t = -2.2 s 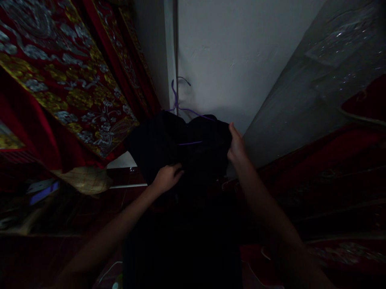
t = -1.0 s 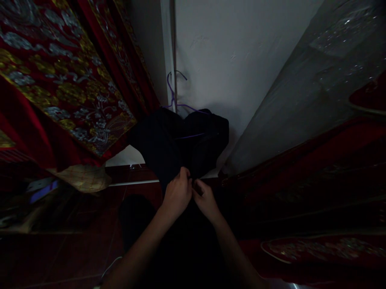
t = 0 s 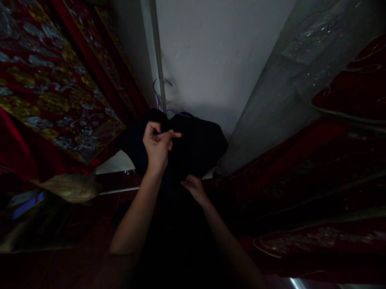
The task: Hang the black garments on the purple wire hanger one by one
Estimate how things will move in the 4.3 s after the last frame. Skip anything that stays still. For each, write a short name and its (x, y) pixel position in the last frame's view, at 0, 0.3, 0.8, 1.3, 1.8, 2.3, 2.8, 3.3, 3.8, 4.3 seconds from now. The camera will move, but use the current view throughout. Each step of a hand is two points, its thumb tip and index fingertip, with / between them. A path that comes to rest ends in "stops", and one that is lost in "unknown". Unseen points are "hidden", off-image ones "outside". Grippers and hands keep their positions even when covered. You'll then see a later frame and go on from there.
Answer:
black dress: (178, 157) (172, 153) (176, 154) (171, 153) (171, 157) (164, 157) (169, 182) (172, 191) (166, 172) (172, 168)
left hand: (173, 129)/(158, 132) (154, 117)/(146, 120) (170, 142)/(168, 142) (178, 142)/(179, 144) (168, 134)/(170, 137) (113, 156)/(114, 158) (152, 167)/(156, 170) (168, 188)/(173, 183) (137, 175)/(139, 177) (127, 149)/(136, 144)
right hand: (181, 182)/(188, 185) (182, 183)/(189, 188) (187, 187)/(193, 192) (187, 159)/(183, 162) (173, 141)/(174, 150) (172, 169)/(174, 179) (178, 182)/(178, 179) (174, 174)/(173, 177) (177, 133)/(175, 133) (194, 137)/(194, 141)

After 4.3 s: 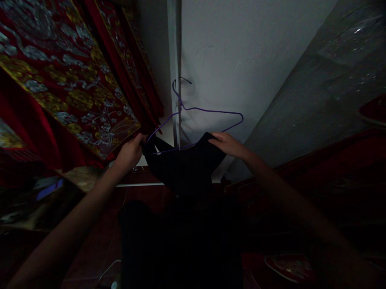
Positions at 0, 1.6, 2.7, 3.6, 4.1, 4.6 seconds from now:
black dress: (182, 170) (180, 170) (181, 160) (178, 168) (175, 174) (176, 150)
purple wire hanger: (187, 124) (187, 124) (187, 124) (183, 138) (180, 150) (197, 105)
left hand: (140, 147)/(148, 142) (154, 128)/(158, 123) (142, 123)/(146, 122) unknown
right hand: (208, 140)/(208, 144) (210, 141)/(203, 133) unknown

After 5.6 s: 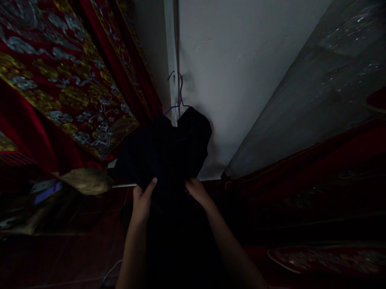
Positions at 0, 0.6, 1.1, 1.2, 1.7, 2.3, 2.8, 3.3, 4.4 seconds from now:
black dress: (169, 161) (185, 159) (181, 157) (180, 158) (186, 163) (171, 155) (182, 172) (178, 183) (176, 170)
left hand: (154, 179)/(150, 175) (188, 197)/(190, 197) (191, 193)/(192, 195) (192, 191)/(193, 192) (185, 125)/(189, 127) (113, 115)/(114, 120) (170, 152)/(170, 155) (176, 157)/(179, 156) (149, 162)/(146, 167)

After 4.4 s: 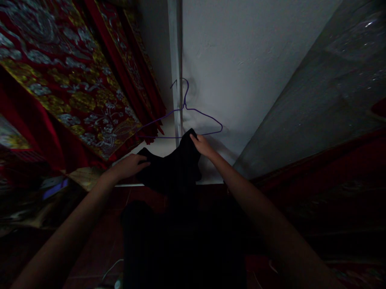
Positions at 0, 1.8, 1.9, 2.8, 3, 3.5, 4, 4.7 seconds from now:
black dress: (177, 173) (190, 166) (188, 167) (160, 185) (155, 195) (178, 157) (186, 162) (182, 162)
purple wire hanger: (183, 121) (183, 121) (183, 121) (146, 157) (141, 167) (177, 114) stops
left hand: (150, 164)/(147, 168) (150, 124)/(152, 126) (149, 125)/(150, 127) (153, 165)/(164, 164) (144, 175)/(147, 181) (142, 143)/(144, 131) (184, 173)/(192, 157) (187, 190)/(186, 191)

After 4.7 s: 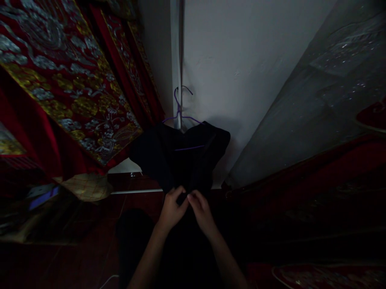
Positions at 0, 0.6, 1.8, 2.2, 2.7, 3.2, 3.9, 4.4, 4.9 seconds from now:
left hand: (187, 196)/(186, 196) (187, 200)/(189, 198) (186, 197)/(183, 187) (187, 196)/(186, 191) (189, 195)/(190, 189) (186, 199)/(188, 196) (181, 148)/(181, 146) (187, 143)/(187, 146) (186, 143)/(187, 145)
right hand: (188, 193)/(188, 200) (187, 195)/(190, 201) (190, 189)/(187, 198) (194, 133)/(193, 139) (191, 141)/(189, 134) (186, 146)/(188, 137) (187, 145)/(187, 146) (191, 145)/(188, 144) (189, 142)/(189, 148)

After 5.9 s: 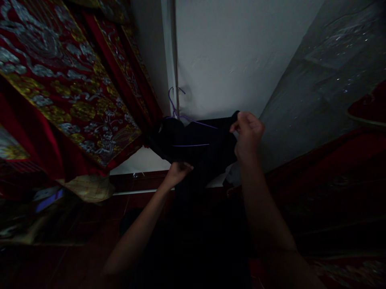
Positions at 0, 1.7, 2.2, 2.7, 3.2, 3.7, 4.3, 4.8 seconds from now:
black dress: (196, 161) (188, 190) (196, 204) (184, 174) (187, 178) (186, 176) (190, 168) (194, 167)
left hand: (193, 167)/(189, 168) (211, 219)/(214, 218) (190, 203)/(185, 206) (167, 195)/(167, 191) (153, 189)/(145, 190) (152, 143)/(155, 140) (151, 135)/(157, 133) (143, 126)/(142, 136)
right hand: (241, 110)/(237, 121) (201, 167)/(192, 183) (197, 188)/(197, 196) (192, 141)/(185, 129) (204, 152)/(200, 153) (208, 153)/(207, 156) (226, 133)/(231, 118) unknown

